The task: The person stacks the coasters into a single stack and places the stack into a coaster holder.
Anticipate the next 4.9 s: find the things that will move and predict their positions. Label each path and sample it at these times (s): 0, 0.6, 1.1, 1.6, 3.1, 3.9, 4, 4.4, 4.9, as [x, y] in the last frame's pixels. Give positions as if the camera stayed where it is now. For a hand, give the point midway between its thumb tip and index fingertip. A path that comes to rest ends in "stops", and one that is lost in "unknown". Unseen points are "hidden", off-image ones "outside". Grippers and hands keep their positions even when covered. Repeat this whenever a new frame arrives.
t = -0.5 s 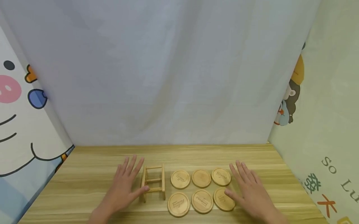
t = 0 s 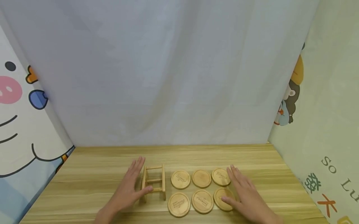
round wooden coaster: [224, 199] [224, 199] [224, 199] [224, 199] [226, 199] [221, 197] [219, 197] [214, 198] [208, 198]
right hand: [219, 177] [217, 186] [215, 190] [214, 192] [214, 191] [210, 190] [209, 190] [204, 190] [198, 191]

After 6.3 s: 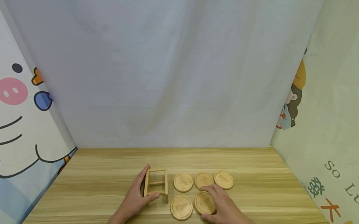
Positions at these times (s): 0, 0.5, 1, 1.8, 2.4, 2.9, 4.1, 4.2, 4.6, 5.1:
right hand: [195, 196] [195, 197] [198, 197] [199, 198] [195, 198] [188, 197] [173, 202] stops

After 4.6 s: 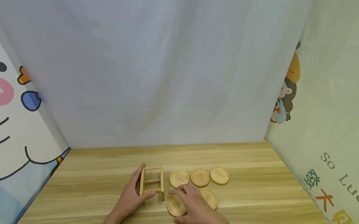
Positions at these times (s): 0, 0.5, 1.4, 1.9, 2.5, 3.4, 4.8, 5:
round wooden coaster: [178, 205] [178, 206] [178, 205] [187, 199] [199, 196] [208, 195] stops
right hand: [169, 200] [169, 200] [171, 198] [178, 194] [189, 191] [197, 190] [196, 193] [197, 193]

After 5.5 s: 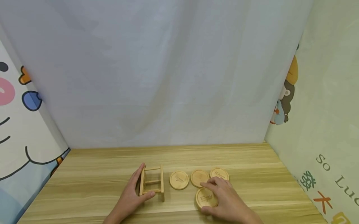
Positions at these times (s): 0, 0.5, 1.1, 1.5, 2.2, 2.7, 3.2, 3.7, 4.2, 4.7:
right hand: [196, 191] [199, 181] [207, 171] [208, 170] [208, 170] [208, 172] stops

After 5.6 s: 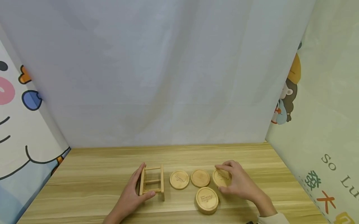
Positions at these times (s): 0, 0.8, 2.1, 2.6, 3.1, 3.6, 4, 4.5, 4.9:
round wooden coaster: [223, 177] [217, 184] [210, 195] [209, 196] stops
right hand: [212, 173] [207, 180] [200, 191] [199, 192] [198, 195] [198, 194] [198, 194] [197, 191] [198, 181]

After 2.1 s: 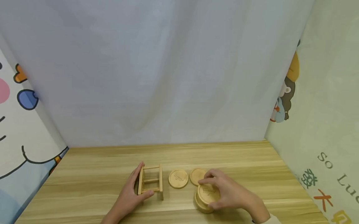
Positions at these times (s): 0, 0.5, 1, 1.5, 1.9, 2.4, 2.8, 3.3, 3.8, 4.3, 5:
right hand: [199, 190] [198, 191] [197, 193] [197, 193] [197, 193] [196, 190] [197, 180] [200, 168] [195, 165] [192, 168] [192, 170]

